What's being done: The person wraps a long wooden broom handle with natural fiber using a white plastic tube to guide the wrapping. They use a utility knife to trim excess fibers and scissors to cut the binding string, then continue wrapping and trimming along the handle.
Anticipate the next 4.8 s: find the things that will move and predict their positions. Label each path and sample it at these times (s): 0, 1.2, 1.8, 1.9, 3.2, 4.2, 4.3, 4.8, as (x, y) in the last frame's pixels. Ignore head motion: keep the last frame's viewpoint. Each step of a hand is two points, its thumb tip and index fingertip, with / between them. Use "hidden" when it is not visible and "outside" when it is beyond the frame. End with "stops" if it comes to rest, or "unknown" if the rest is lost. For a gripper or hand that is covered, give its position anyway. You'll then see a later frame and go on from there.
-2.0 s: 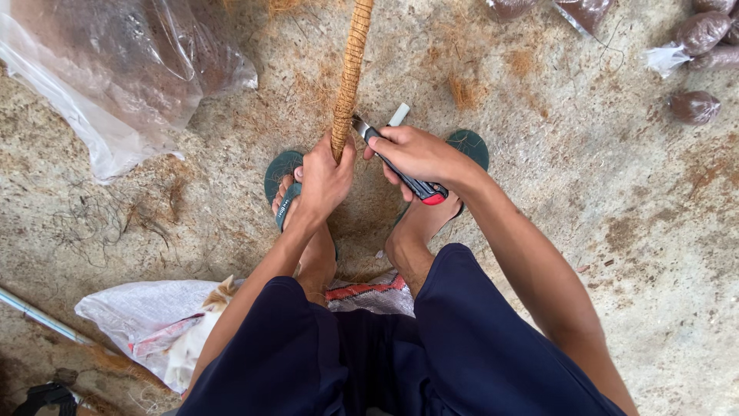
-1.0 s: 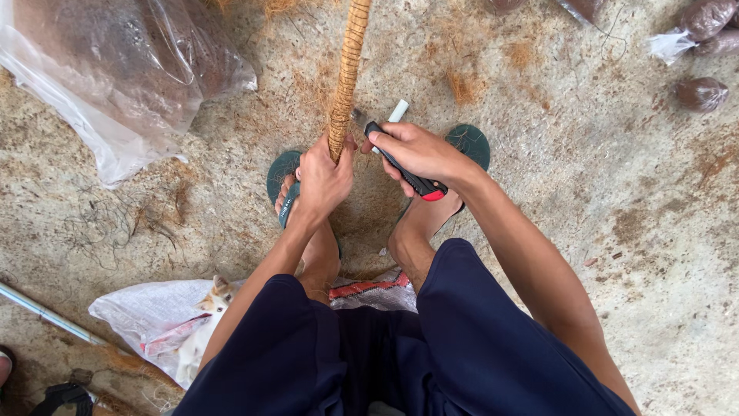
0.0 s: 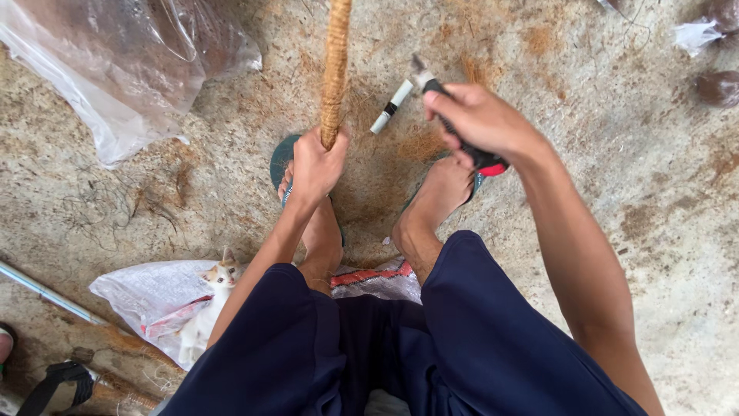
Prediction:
fiber-wrapped pole: (335, 67) (349, 63) (423, 13) (428, 73) outside hidden hidden hidden
black and red utility knife: (456, 121) (428, 47) stops
left hand: (344, 135)/(339, 140) (330, 129)/(338, 137) (337, 177)/(341, 168) (333, 185)/(335, 172) outside unknown
right hand: (420, 98)/(423, 123) (352, 112)/(357, 100) (390, 96)/(382, 88) (416, 103)/(410, 90) outside unknown

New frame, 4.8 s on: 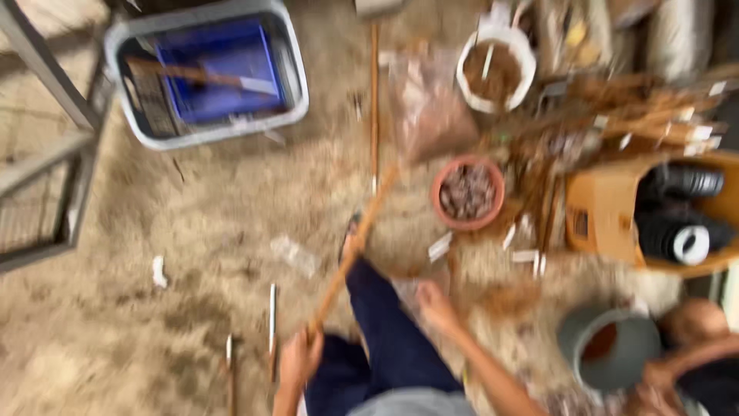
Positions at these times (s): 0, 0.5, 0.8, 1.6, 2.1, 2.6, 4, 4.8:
fiber-wrapped pole: (350, 257) (317, 144) (354, 46) (384, 50) (408, 6) (557, 60) (665, 326) (636, 354)
black-handled scissors: (357, 104) (357, 104) (357, 104) (391, 86) (396, 185) (325, 263) (434, 215) (451, 226)
left hand: (321, 333)/(313, 333) (341, 250)/(342, 278) (374, 140)/(376, 151) (385, 94)/(384, 103) (393, 65)/(396, 71) (501, 92)/(504, 118) (701, 299)/(632, 291) (670, 324)/(617, 317)
right hand: (410, 290)/(409, 283) (478, 243)/(475, 246) (420, 127)/(420, 131) (394, 49)/(399, 50) (421, 116)/(427, 106) (371, 250)/(369, 247) (572, 252)/(573, 281) (562, 282)/(563, 301)

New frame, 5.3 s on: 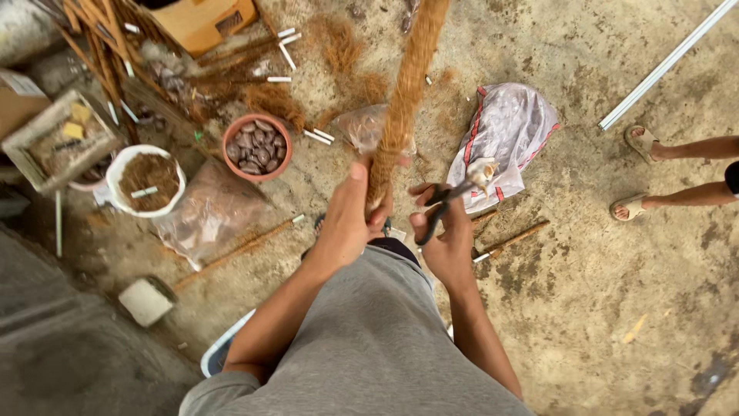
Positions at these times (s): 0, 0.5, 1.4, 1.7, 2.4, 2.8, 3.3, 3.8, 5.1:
fiber-wrapped pole: (403, 102) (535, 157) (634, 100) (618, 84) (627, 66) (610, 21) (498, 18) (380, 100) (347, 90)
black-handled scissors: (446, 200) (520, 202) (654, 122) (605, 109) (684, 71) (641, 32) (536, 13) (404, 103) (393, 123)
left hand: (355, 174)/(402, 178) (402, 237)/(421, 269) (336, 188)/(346, 202) (347, 171)/(353, 185) (358, 172)/(362, 183) (370, 181)/(373, 199) (340, 218)/(349, 216) (425, 304)/(430, 295) (415, 234)/(415, 230)
right hand: (412, 217)/(421, 207) (480, 199)/(464, 193) (615, 102)/(608, 107) (580, 85)/(576, 94) (650, 54)/(643, 60) (601, 12)/(599, 30) (486, 20)/(503, 18) (374, 132)/(383, 105) (368, 151)/(370, 134)

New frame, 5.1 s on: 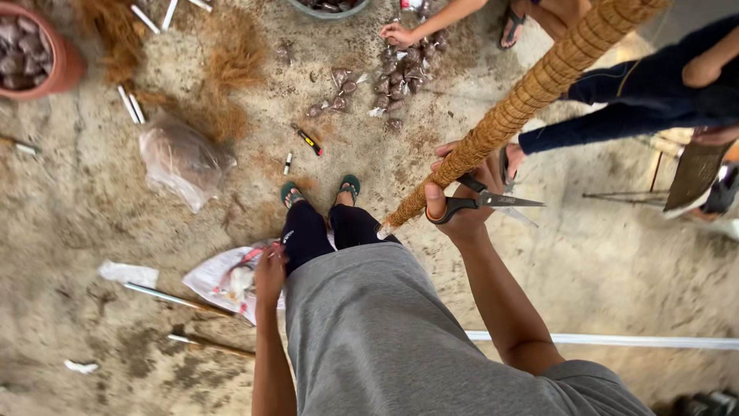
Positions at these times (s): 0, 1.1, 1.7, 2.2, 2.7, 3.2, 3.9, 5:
fiber-wrapped pole: (508, 116) (502, 166) (415, 174) (408, 139) (291, 72) (275, 121) (268, 117) (275, 122)
black-handled scissors: (482, 200) (511, 211) (468, 172) (437, 152) (305, 92) (296, 106) (300, 139) (302, 138)
left hand: (281, 249)/(283, 244) (288, 227)/(283, 242) (288, 243)/(289, 259) (318, 261)/(318, 274) (278, 142)/(284, 140) (282, 154)/(291, 151) (275, 154)/(283, 151) (280, 154)/(279, 153)
right hand: (426, 181)/(440, 168) (457, 180)/(485, 160) (418, 167)/(440, 144) (387, 144)/(417, 123) (289, 94)/(297, 88) (280, 117)/(285, 113) (304, 153)/(308, 133) (307, 145)/(311, 132)

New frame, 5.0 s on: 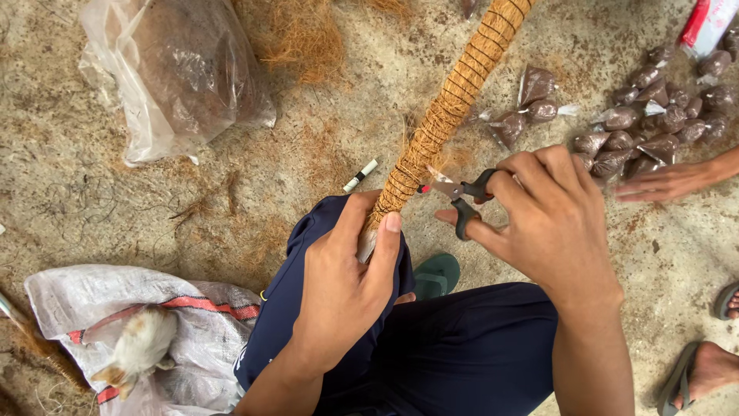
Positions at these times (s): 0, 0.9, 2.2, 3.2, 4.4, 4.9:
fiber-wrapped pole: (445, 113) (429, 113) (449, 107) (442, 122) (400, 145) (437, 153)
black-handled scissors: (457, 192) (457, 173) (458, 188) (472, 184) (453, 270) (457, 286)
left hand: (394, 216)/(386, 202) (388, 218)/(383, 203) (393, 225)/(365, 198) (388, 230)/(353, 205) (327, 222)/(375, 191) (335, 231)/(394, 214)
right hand: (458, 215)/(498, 194) (432, 194)/(506, 166) (455, 184)/(515, 179) (456, 181)/(517, 187) (479, 338)/(460, 296) (492, 360)/(478, 304)

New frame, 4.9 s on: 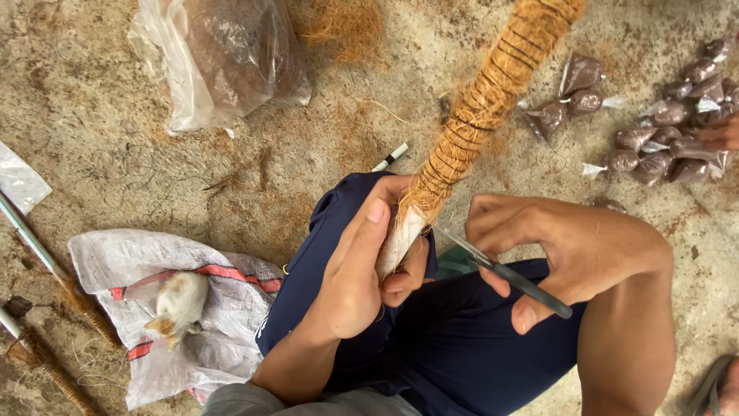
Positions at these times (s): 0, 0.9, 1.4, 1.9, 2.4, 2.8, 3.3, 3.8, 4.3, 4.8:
fiber-wrapped pole: (476, 121) (464, 104) (513, 111) (492, 103) (491, 98) (457, 92) (497, 90) (484, 91) (450, 93) (473, 76)
black-handled scissors: (491, 265) (482, 252) (480, 238) (490, 245) (472, 236) (485, 250) (454, 224) (468, 228) (489, 254) (716, 9)
left hand: (369, 197)/(429, 186) (388, 210)/(400, 202) (428, 218)/(414, 187) (380, 204)/(400, 185) (405, 208)/(409, 197) (403, 203)/(401, 178) (417, 205)/(399, 175) (416, 203)/(393, 173) (404, 196)/(386, 166) (406, 195)/(398, 162)
right hand: (525, 338)/(513, 286) (510, 325)/(508, 280) (502, 309)/(502, 272) (519, 320)/(510, 274) (494, 308)/(495, 270) (502, 321)/(501, 277) (474, 298)/(480, 269) (492, 302)/(496, 267) (506, 306)/(505, 272) (593, 24)/(545, 9)

